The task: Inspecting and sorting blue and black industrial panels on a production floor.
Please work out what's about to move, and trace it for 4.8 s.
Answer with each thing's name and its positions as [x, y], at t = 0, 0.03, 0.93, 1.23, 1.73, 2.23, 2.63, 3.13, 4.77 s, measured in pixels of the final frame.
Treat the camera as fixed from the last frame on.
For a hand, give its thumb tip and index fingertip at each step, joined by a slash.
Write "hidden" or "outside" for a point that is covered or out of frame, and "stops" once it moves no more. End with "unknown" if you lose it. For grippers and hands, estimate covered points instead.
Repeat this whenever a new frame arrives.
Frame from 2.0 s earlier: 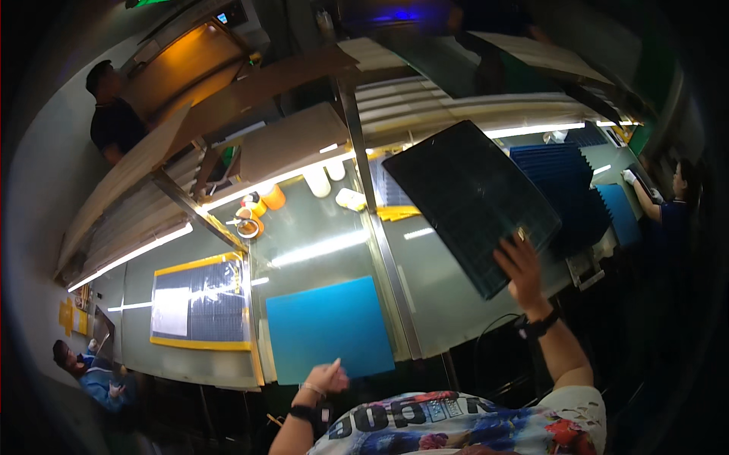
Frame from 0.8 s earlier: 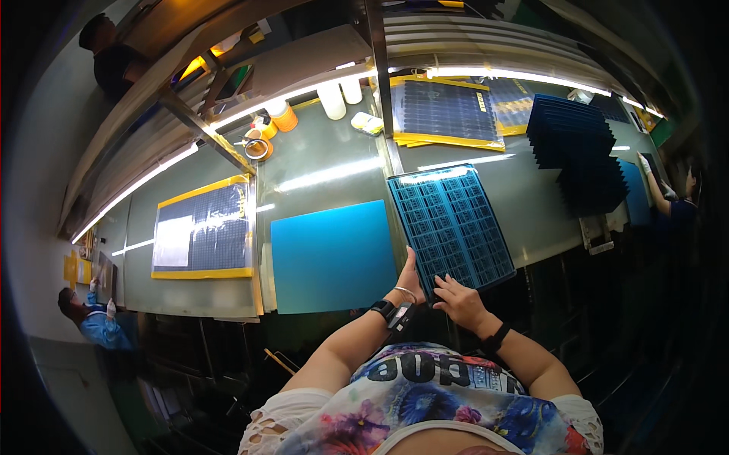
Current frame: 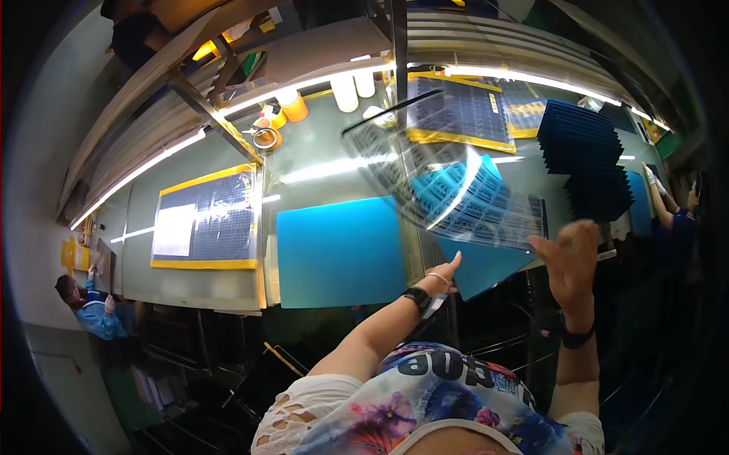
blue panel: [341, 254] [341, 254] [341, 254] [341, 254] [341, 254] [341, 254] [341, 254] [341, 254] [323, 230]
clear film with circuit pattern: [444, 188] [448, 189] [344, 253] [343, 253] [345, 252] [347, 255] [348, 255] [348, 255] [324, 230]
left hand: [446, 256]/[448, 272] [441, 251]/[446, 268] [289, 227]/[289, 229] [290, 224]/[290, 226] [293, 223]/[286, 223] [288, 225]/[291, 208] [289, 227]/[290, 208] [299, 227]/[289, 211] [205, 242]/[220, 246]
right hand: [552, 241]/[547, 234] [551, 251]/[547, 242] [415, 296]/[419, 297] [415, 298]/[420, 301] [417, 296]/[420, 300] [420, 298]/[423, 301] [421, 298]/[425, 301] [410, 219]/[404, 198] [401, 226]/[400, 223]

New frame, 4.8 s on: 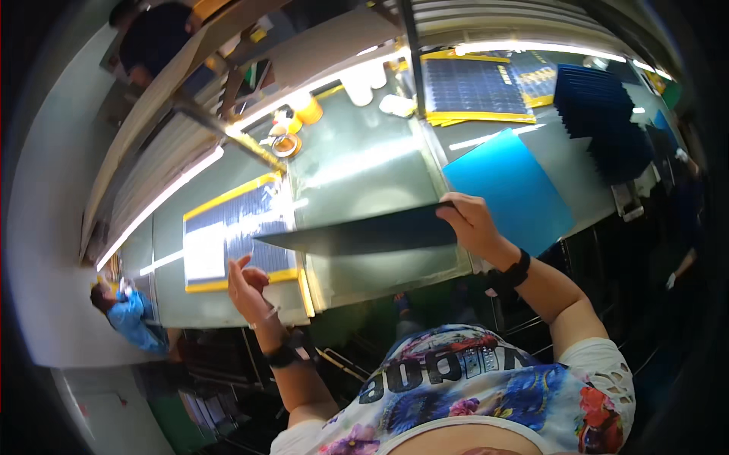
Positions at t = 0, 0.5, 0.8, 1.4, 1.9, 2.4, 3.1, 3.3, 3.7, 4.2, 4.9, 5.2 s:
blue panel: [511, 191] [508, 198] [536, 191] [516, 210] [491, 212] [516, 203] stops
blue panel: [364, 232] [385, 238] stops
clear film with striped pattern: hidden hidden hidden [511, 208] [546, 209] [451, 205] [388, 243] [385, 246] [387, 244] [389, 247] [386, 245] [393, 246]
left hand: [243, 265]/[260, 266] [396, 280]/[368, 256] [409, 247]/[394, 226] [450, 214]/[466, 219] [455, 212]/[460, 223] [414, 231]/[432, 221] [324, 233]/[326, 239] [320, 237]/[323, 242] [324, 237]/[326, 241] [329, 221]/[318, 208] [336, 220]/[323, 207] [338, 222]/[325, 208]
right hand: [442, 214]/[440, 211] [543, 242]/[539, 250] [567, 225]/[561, 225] [461, 271]/[469, 251] [526, 218]/[524, 215] [545, 263]/[548, 250] [461, 282]/[466, 284] [460, 284]/[466, 285] [460, 284]/[466, 285] [464, 287]/[471, 286] [453, 259]/[449, 238] [446, 202]/[441, 182]

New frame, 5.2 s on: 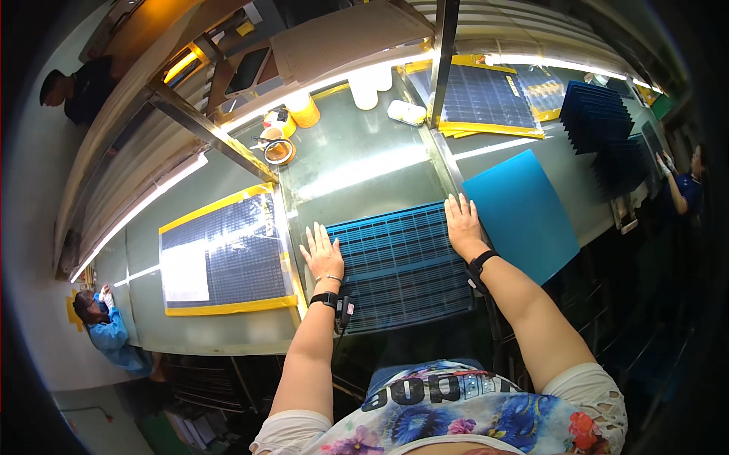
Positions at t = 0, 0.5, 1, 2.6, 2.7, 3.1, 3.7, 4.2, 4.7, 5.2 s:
blue panel: [524, 215] [524, 215] [524, 215] [506, 227] [507, 225] [414, 269] outside [360, 450] [353, 441] [355, 440]
left hand: [336, 241]/[321, 226] [339, 252]/[310, 239] [327, 330]/[335, 333] [489, 274]/[483, 281] [489, 275]/[482, 279] [411, 345]/[416, 334] outside [359, 454]/[361, 453] [352, 448]/[353, 444] [353, 442]/[354, 441]
right hand: [453, 219]/[448, 198] [475, 322]/[473, 303] [468, 287]/[464, 292] [550, 260]/[558, 253] [550, 261]/[555, 256] [510, 265]/[496, 256] [405, 238]/[395, 207] [415, 247]/[401, 212] [418, 243]/[400, 211] [415, 250]/[397, 216]

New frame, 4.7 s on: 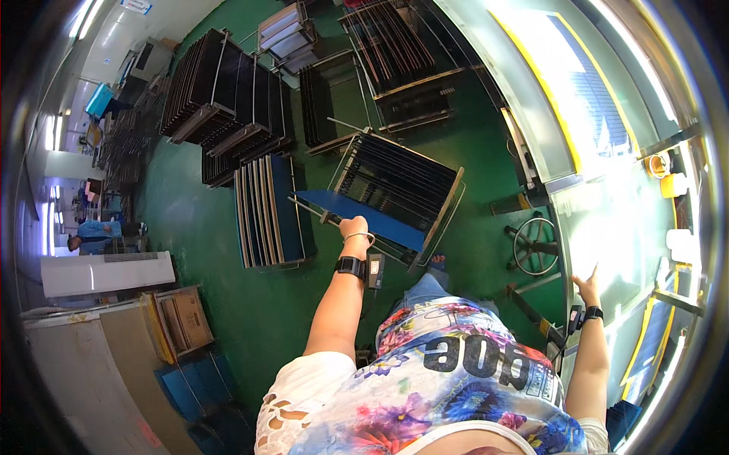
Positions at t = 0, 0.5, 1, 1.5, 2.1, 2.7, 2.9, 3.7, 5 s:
black grid film: [575, 91] [575, 91] [575, 91] [575, 91] [575, 91] [575, 91] [575, 91] [563, 90] [605, 105]
white paper sheet: [543, 43] [543, 43] [543, 43] [543, 43] [543, 43] [543, 43] [543, 43] [543, 43] [581, 69]
left hand: [359, 221]/[360, 220] [365, 221]/[367, 222] [363, 224]/[366, 225] [374, 202]/[344, 215] [428, 201]/[427, 201] [570, 169]/[567, 154] [561, 154]/[558, 148] [562, 153]/[553, 155] [560, 168]/[566, 177]
right hand: [573, 276]/[598, 259] [571, 275]/[595, 258] [571, 275]/[593, 259] [571, 280]/[593, 269] [555, 273]/[588, 259] [590, 239]/[591, 232] [597, 215]/[594, 210] [584, 163]/[582, 173] [637, 199]/[637, 188]

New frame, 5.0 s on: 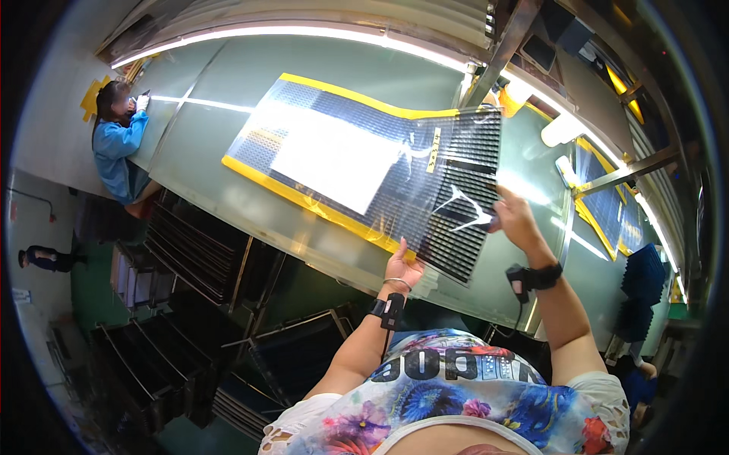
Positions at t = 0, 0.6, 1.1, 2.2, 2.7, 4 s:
black grid film: [390, 176] [549, 254] [579, 268] [418, 203] stops
white paper sheet: [335, 160] [439, 219] [415, 207] hidden hidden hidden
left hand: [402, 239]/[415, 236] [422, 244]/[427, 242] [412, 240]/[408, 234] [439, 268]/[420, 239] [437, 265]/[414, 238] [563, 192]/[564, 184]
right hand: [498, 204]/[490, 187] [620, 302]/[618, 290] [637, 337]/[638, 327] [534, 218]/[532, 221] [566, 182]/[566, 181] [572, 314]/[570, 313]

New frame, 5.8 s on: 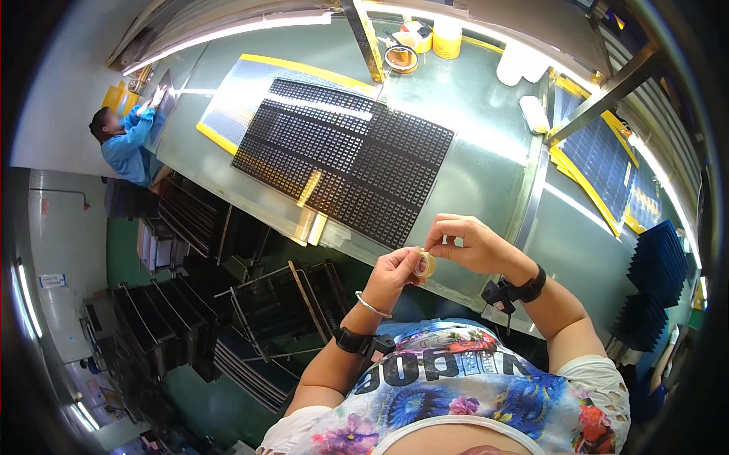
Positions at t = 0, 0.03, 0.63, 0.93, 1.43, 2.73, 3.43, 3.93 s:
small roll of clear tape: [421, 265] [422, 265] [423, 261] [423, 262] [422, 266] [396, 264] stops
left hand: [415, 252]/[427, 257] [416, 252]/[428, 257] [415, 248]/[424, 248] [416, 250]/[422, 251] [416, 254]/[422, 255] [407, 261]/[401, 267] [409, 257]/[406, 268] [403, 257]/[400, 267]
right hand: [436, 252]/[434, 249] [437, 252]/[436, 249] [449, 241]/[448, 240] [452, 233]/[448, 237] [442, 252]/[446, 254] [461, 137]/[462, 132] stops

